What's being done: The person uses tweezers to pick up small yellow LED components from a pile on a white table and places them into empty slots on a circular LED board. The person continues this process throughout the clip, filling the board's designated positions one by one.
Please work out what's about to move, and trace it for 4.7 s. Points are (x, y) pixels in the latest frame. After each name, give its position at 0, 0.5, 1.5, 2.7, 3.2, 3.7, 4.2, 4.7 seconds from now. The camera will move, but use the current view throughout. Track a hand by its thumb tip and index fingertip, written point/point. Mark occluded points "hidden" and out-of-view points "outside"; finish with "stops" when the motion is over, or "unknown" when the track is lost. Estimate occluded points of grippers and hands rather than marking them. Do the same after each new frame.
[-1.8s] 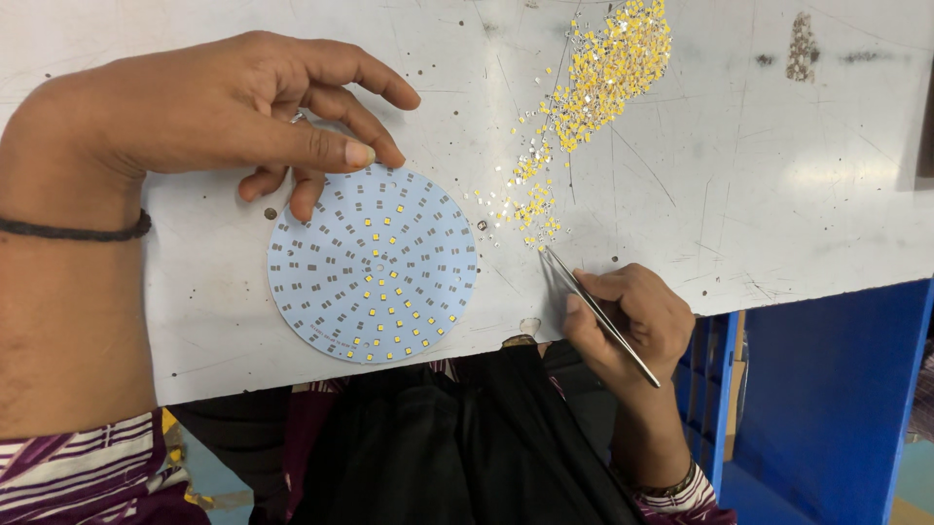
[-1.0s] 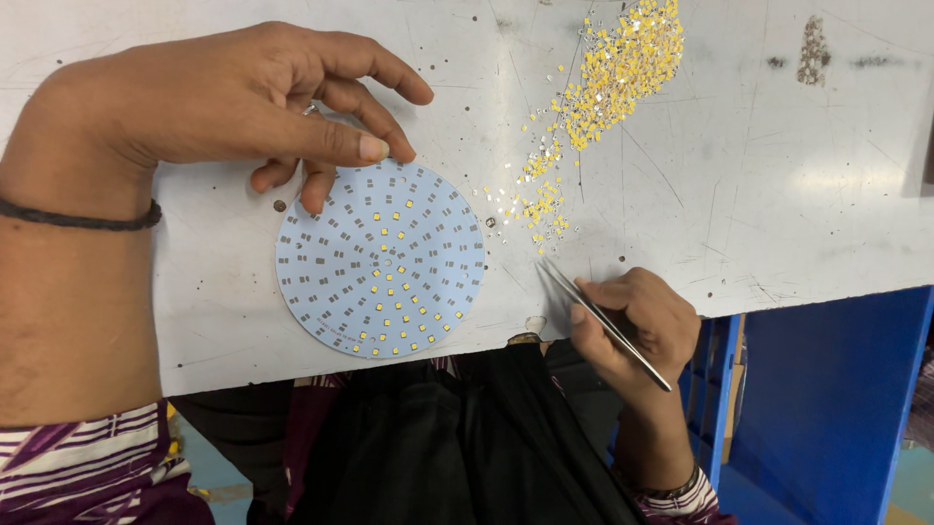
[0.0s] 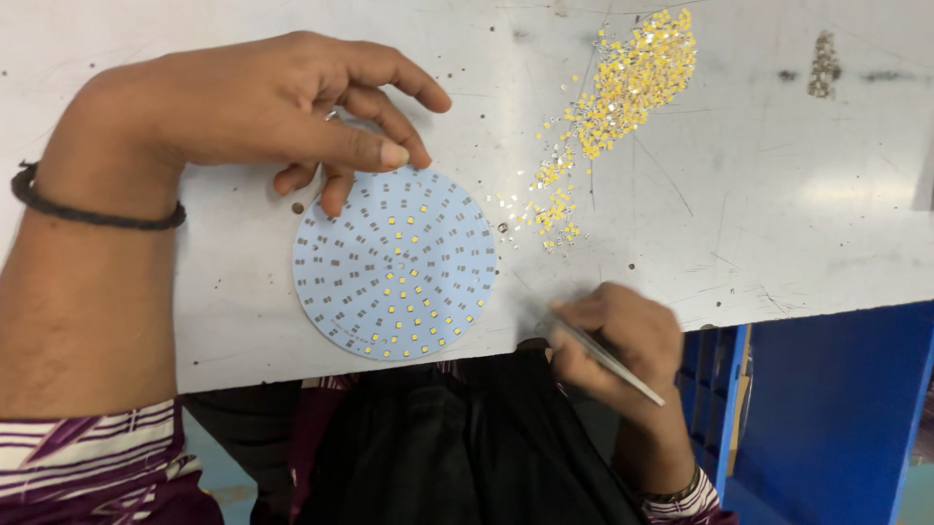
metal tweezers: (601, 354) (588, 328) (589, 326) (629, 281) (596, 305) stops
left hand: (390, 157)/(435, 103) (385, 159)/(430, 105) (389, 161)/(434, 106) (402, 164)/(454, 109) (404, 177)/(459, 115) (406, 177)/(458, 113) stops
right hand: (550, 327)/(564, 312) (553, 308)/(575, 298) (551, 307)/(575, 301) (596, 252)/(609, 242) (560, 285)/(574, 277) (557, 291)/(570, 279) (568, 284)/(575, 274) (565, 285)/(574, 276)

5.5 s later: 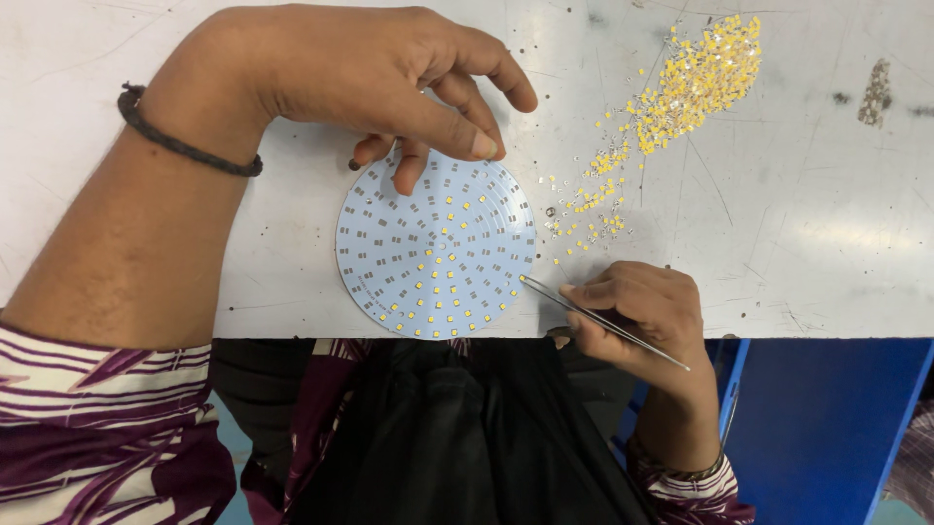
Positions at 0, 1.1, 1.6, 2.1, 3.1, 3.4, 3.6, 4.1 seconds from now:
metal tweezers: (606, 322) (616, 302) (652, 287) (635, 295) (605, 288) (606, 290) (657, 294) (639, 297)
small yellow LED chip: hidden hidden hidden (551, 253) (510, 260) (510, 260) hidden hidden
left hand: (483, 151)/(516, 100) (475, 154)/(515, 102) (477, 156)/(517, 103) (470, 156)/(519, 100) (473, 158)/(511, 103) (475, 156)/(512, 102) (471, 159)/(519, 103) (463, 156)/(519, 103)
right hand: (566, 312)/(580, 300) (575, 296)/(583, 277) (609, 276)/(613, 261) (598, 285)/(602, 267) (570, 295)/(568, 268) (575, 293)/(573, 271) (618, 272)/(622, 265) (600, 281)/(615, 268)

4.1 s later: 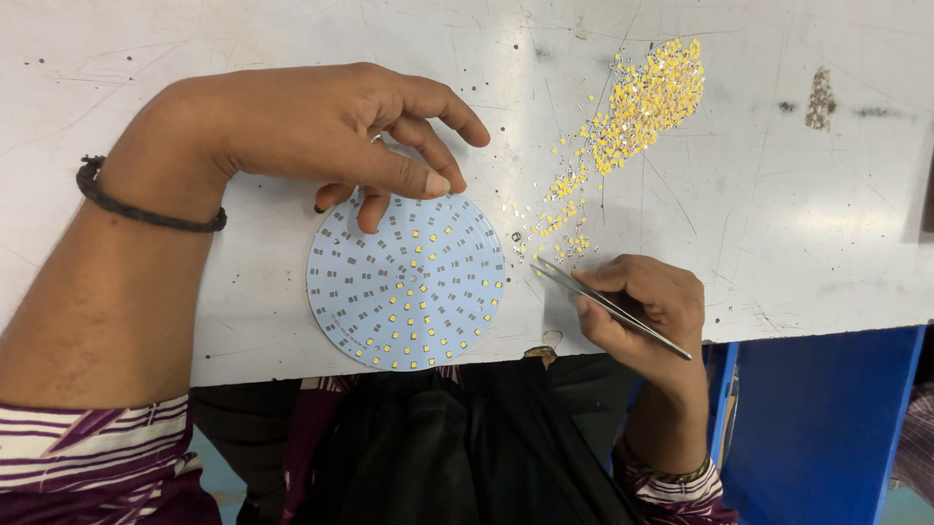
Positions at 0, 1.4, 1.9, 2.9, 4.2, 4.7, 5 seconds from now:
metal tweezers: (613, 309) (616, 329) (610, 331) (546, 373) (618, 336) (616, 357) (609, 348)
right hand: (574, 296)/(588, 282) (580, 307)/(596, 297) (572, 317)/(587, 304) (510, 350)/(526, 343) (583, 308)/(606, 307) (579, 325)/(597, 334) (577, 319)/(598, 318)

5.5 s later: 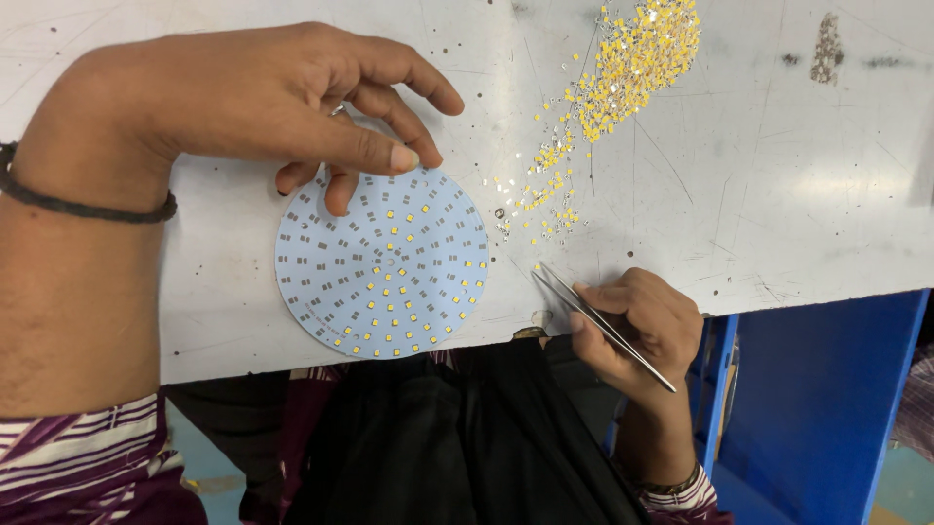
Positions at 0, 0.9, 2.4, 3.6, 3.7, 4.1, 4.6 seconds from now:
metal tweezers: (606, 328) (482, 350) (588, 305) (599, 311) (592, 312) (594, 323) (593, 312)
small yellow LED chip: (537, 268) (421, 276) hidden hidden hidden hidden hidden
right hand: (571, 305)/(591, 293) (450, 320)/(468, 314) (558, 278)/(573, 269) (569, 279)/(586, 276) (568, 284)/(585, 284) (560, 291)/(584, 293) (565, 287)/(580, 283)

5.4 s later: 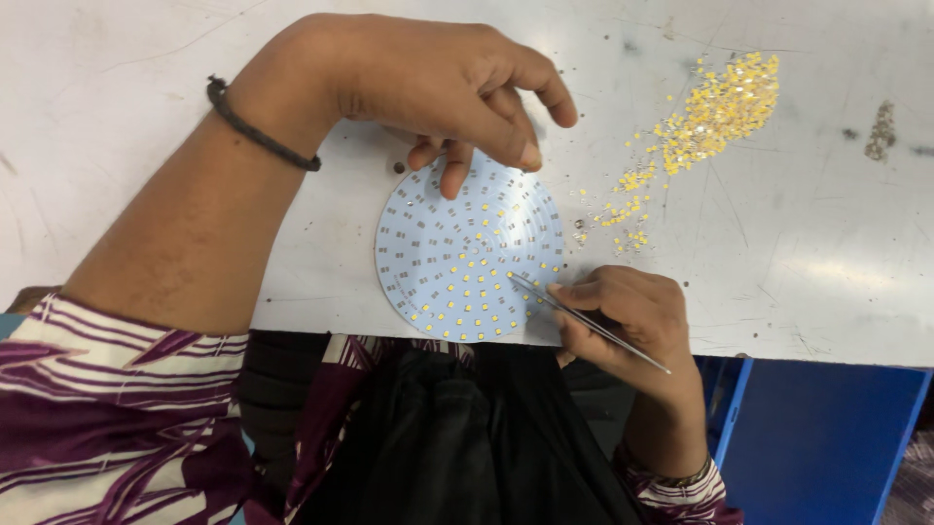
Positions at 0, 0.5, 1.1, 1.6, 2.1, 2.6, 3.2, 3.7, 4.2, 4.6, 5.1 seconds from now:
metal tweezers: (591, 322) (701, 300) (675, 321) (671, 309) (601, 301) (595, 296) (676, 323) (672, 334) (671, 325) (668, 327) (575, 377)
small yellow LED chip: hidden hidden hidden hidden hidden hidden hidden hidden (608, 262) (604, 262) (517, 308)
right hand: (552, 312)/(561, 299) (684, 273)/(687, 266) (638, 295)/(651, 289) (641, 289)/(655, 278) (565, 302)/(570, 279) (564, 302)/(563, 275) (649, 300)/(656, 294) (638, 312)/(652, 309) (640, 304)/(652, 298) (637, 306)/(650, 301) (548, 350)/(566, 348)

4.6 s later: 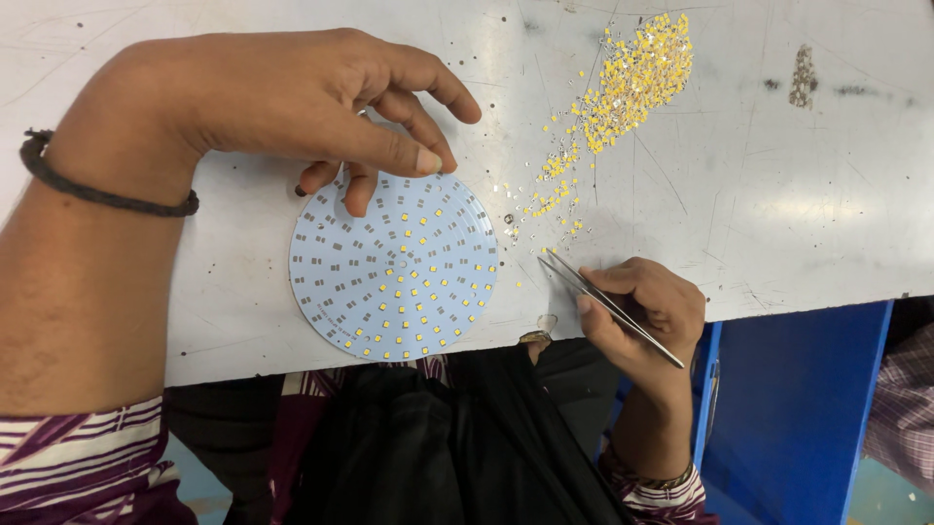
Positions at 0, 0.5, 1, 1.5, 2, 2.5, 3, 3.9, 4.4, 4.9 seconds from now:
metal tweezers: (613, 309) (525, 374) (515, 376) (581, 337) (577, 341) (502, 373) (604, 328) (600, 330) (534, 344) (598, 281)
small yellow LED chip: (543, 252) (459, 312) (456, 311) hidden hidden hidden hidden hidden hidden hidden
small yellow LED chip: (520, 283) (520, 283) (520, 283) (520, 283) (520, 283) (439, 307) hidden hidden hidden hidden
small yellow LED chip: hidden hidden hidden hidden hidden hidden (552, 246) (540, 260) (460, 291) hidden
left hand: (421, 164)/(466, 104) (421, 161)/(457, 102) (426, 163)/(456, 101) (416, 161)/(459, 105) (423, 161)/(461, 105) (426, 166)/(452, 104) (424, 162)/(470, 107) (429, 166)/(473, 115) (430, 170)/(465, 109) (434, 146)/(464, 84)
right hand: (580, 292)/(594, 285) (495, 350)/(513, 345) (487, 346)/(508, 350) (550, 315)/(568, 303) (548, 318)/(567, 309) (472, 346)/(493, 347) (574, 297)/(589, 299) (571, 298)/(587, 297) (495, 325)/(515, 317) (572, 259)/(581, 249)

